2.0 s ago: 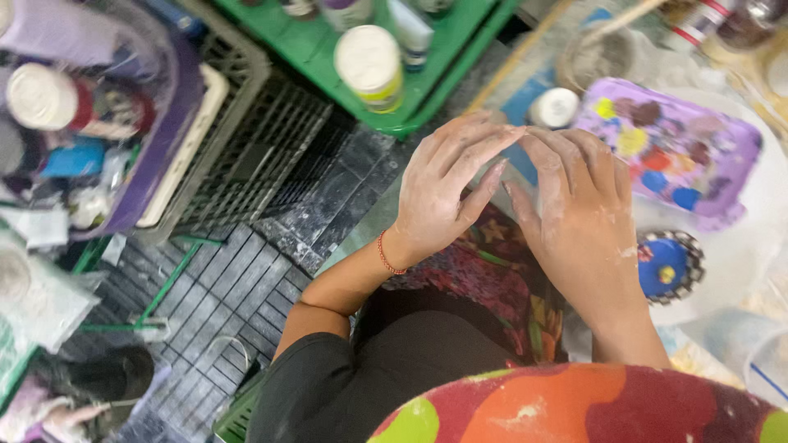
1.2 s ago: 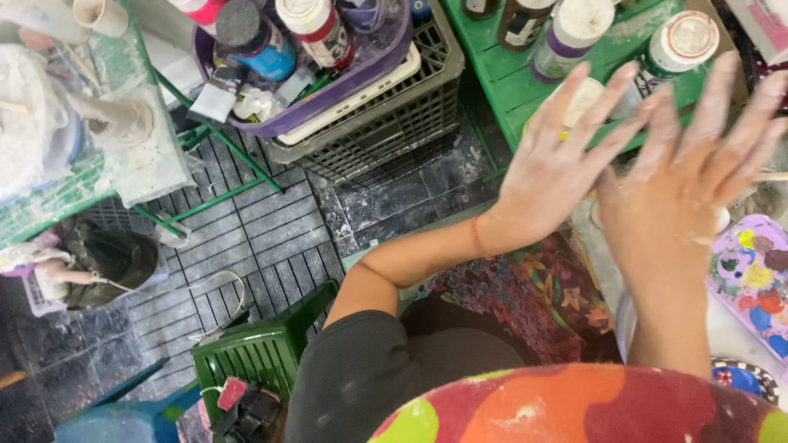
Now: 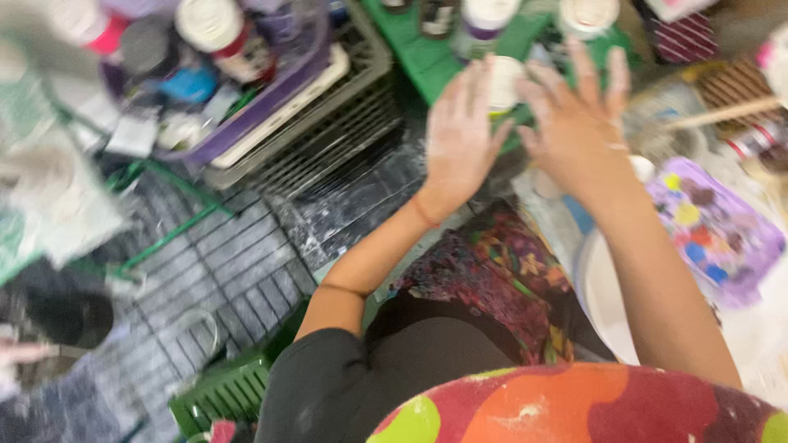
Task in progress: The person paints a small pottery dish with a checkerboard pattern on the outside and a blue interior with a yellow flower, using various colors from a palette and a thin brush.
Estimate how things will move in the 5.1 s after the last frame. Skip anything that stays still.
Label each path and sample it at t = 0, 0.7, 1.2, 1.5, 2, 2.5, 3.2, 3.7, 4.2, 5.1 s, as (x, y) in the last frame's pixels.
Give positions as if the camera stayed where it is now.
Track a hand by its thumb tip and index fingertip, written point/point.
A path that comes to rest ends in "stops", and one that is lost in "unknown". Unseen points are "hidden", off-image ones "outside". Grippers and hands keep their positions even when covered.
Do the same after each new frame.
yellow paint bottle: (500, 101) (500, 101) (500, 101) (500, 101) (500, 101) (512, 71) (514, 155) (567, 177) (613, 182) (614, 250)
white paint bottle lid with yellow inside: (502, 80) (502, 80) (502, 80) (502, 80) (502, 80) (548, 52) (535, 122) (595, 164) (677, 177) (698, 273)
left hand: (511, 122)/(485, 57) (675, 150)/(769, 94) (681, 124)/(726, 80) (602, 120)/(630, 53) (548, 90)/(529, 15) (531, 78)/(508, 30) (533, 174)/(543, 97) (573, 213)/(588, 147) (618, 222)/(651, 153) (606, 286)/(651, 235)
right hand: (520, 131)/(523, 84) (690, 170)/(749, 99) (712, 158)/(762, 90) (634, 118)/(645, 71) (549, 75)/(556, 30) (504, 89)/(555, 33) (510, 138)/(528, 100) (574, 190)/(613, 148) (619, 185)/(662, 153) (627, 282)/(685, 248)

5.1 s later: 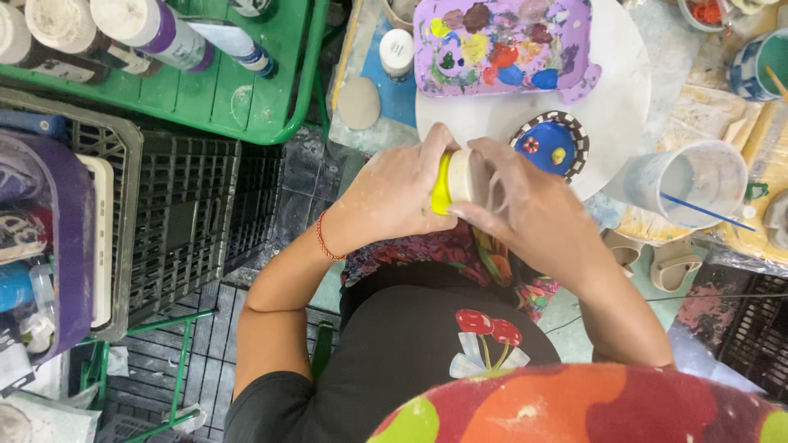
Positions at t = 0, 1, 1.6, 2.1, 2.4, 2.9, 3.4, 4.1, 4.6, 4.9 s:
yellow paint bottle: (441, 183) (415, 215) (410, 194) (440, 188) (427, 181) (416, 182) (425, 177) (420, 171) (413, 167) (413, 167)
white paint bottle lid with yellow inside: (469, 180) (445, 213) (537, 181) (596, 164) (593, 149) (632, 104) (626, 116) stops
thin blue-handled paintbrush: (705, 212) (705, 212) (705, 212) (705, 212) (705, 212) (705, 212) (705, 212) (688, 198) (705, 222) (705, 222)
left hand: (457, 221)/(449, 152) (416, 253)/(433, 185) (415, 226)/(421, 162) (455, 199)/(449, 147) (449, 180)/(434, 142) (443, 181)/(417, 144) (453, 189)/(425, 142) (446, 194)/(418, 139) (442, 182)/(412, 137) (440, 188)/(409, 136)
right hand: (452, 216)/(475, 146) (447, 248)/(437, 188) (502, 218)/(566, 153) (549, 181)/(627, 135) (557, 179)/(660, 121) (609, 132)/(680, 93) (636, 182)/(693, 146) (712, 205)/(714, 203) outside/(776, 219) (785, 136)/outside

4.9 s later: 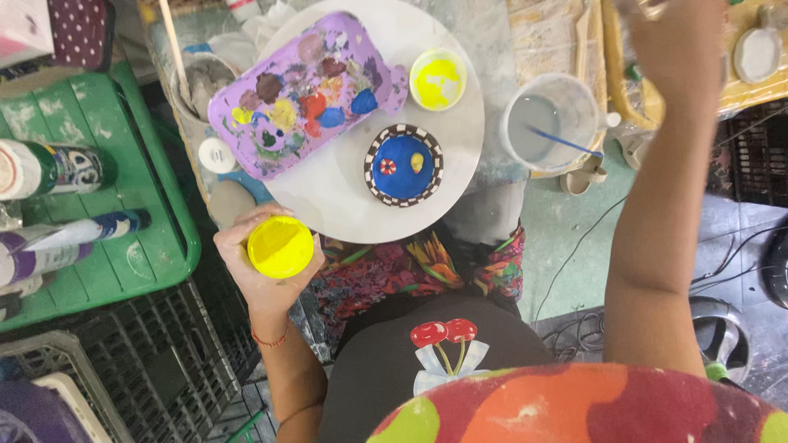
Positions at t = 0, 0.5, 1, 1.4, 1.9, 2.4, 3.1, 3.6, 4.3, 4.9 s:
yellow paint bottle: (281, 246) (271, 250) (261, 239) (263, 234) (258, 242) stops
thin yellow-handled paintbrush: hidden hidden hidden outside outside outside outside outside (614, 170) (570, 248)
crumpled white tissue: (281, 25) (281, 25) (281, 25) (281, 25) hidden hidden outside outside (550, 133) (483, 220)
left hand: (323, 244)/(257, 227) (315, 239)/(249, 228) (301, 220)/(237, 221) (302, 233)/(208, 229) (291, 19)/outside outside outside outside (476, 163)/(487, 104) (438, 254)/(427, 164)
right hand: (623, 4)/outside outside outside outside outside outside outside outside (665, 172)/(651, 172) (629, 250)/(634, 242)

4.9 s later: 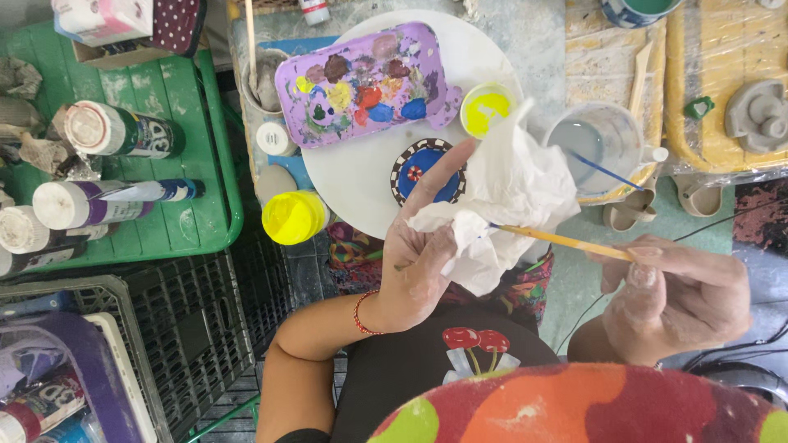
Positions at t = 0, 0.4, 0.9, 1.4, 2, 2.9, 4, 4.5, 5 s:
thin yellow-handled paintbrush: (585, 246) (599, 262) (599, 248) (604, 258) (621, 266) (621, 287) (631, 249) (611, 268) (650, 243)
crumpled white tissue: (502, 203) (508, 204) (509, 208) (500, 206) (490, 205) (486, 204) (480, 204) (483, 204) (461, 221)
left hand: (456, 229)/(461, 154) (462, 236)/(462, 162) (466, 243)/(459, 171) (454, 235)/(449, 167) (450, 229)/(445, 167) (449, 243)/(435, 172) (444, 244)/(429, 173) (450, 250)/(434, 174) (433, 236)/(436, 183)
right hand: (649, 262)/(658, 259) (672, 276)/(671, 257) (667, 252)/(666, 248) (685, 268)/(676, 256) (700, 293)/(684, 266) (688, 297)/(667, 266) (724, 250)/(692, 272) (698, 283)/(680, 260) (737, 274)/(699, 245)

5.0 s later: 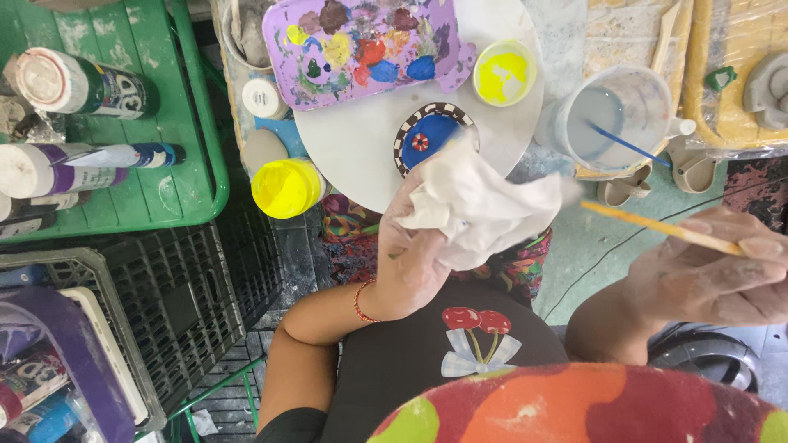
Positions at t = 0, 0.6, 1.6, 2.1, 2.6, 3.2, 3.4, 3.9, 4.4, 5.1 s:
thin yellow-handled paintbrush: (675, 231) (569, 252) (574, 269) hidden hidden (692, 274) (641, 276) (630, 284) (627, 272) (610, 262)
crumpled white tissue: (478, 206) (436, 214) (456, 254) (454, 212) (497, 166) (552, 198) (548, 212) (551, 215) (541, 211) (542, 205)
left hand: (445, 221)/(448, 159) (444, 238)/(426, 199) (443, 250)/(467, 189) (442, 215)/(470, 168) (485, 188)/(505, 148) (529, 227)/(543, 197) (528, 232)/(536, 201) (519, 227)/(539, 207) (510, 224)/(524, 195) (514, 217)/(524, 192)
right hand: (772, 269)/(729, 235) (643, 267)/(653, 243) (645, 277)/(654, 260) outside outside/(770, 2) (737, 294)/(753, 268) (662, 295)/(698, 282) (640, 300)/(683, 286) (649, 293)/(689, 281) (631, 280)/(677, 276)

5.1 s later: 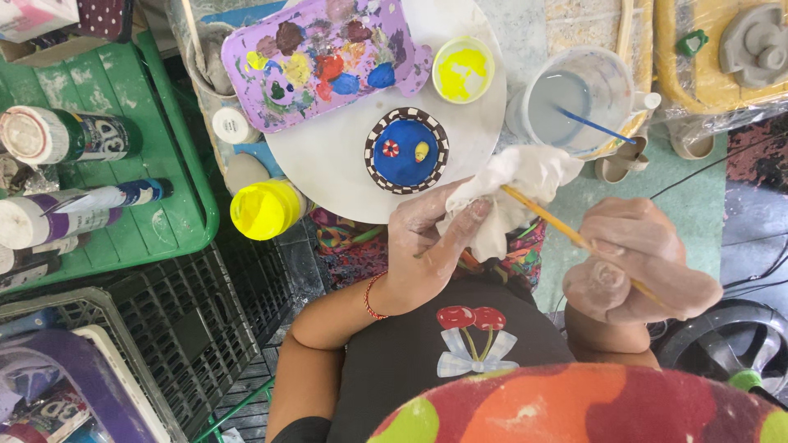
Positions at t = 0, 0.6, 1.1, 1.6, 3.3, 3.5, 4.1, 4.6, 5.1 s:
thin yellow-handled paintbrush: (584, 244) (599, 232) (596, 224) (617, 230) (592, 214) (593, 210) (542, 183) (542, 194) (493, 202)
crumpled white tissue: (510, 194) (507, 204) (513, 212) (513, 213) hidden hidden hidden hidden hidden
left hand: (484, 209)/(492, 184) (477, 217)/(495, 195) (479, 226)/(496, 211) (483, 226)/(501, 211) outside outside outside (297, 58)/(277, 11) (326, 228)/(224, 263)
right hand: (604, 259)/(651, 250) (632, 249)/(659, 221) (637, 240)/(644, 215) (663, 241)/(679, 219) (613, 240)/(650, 190) (610, 236)/(645, 191) (554, 204)/(574, 166) (543, 218)/(563, 189) (498, 211)/(526, 190)

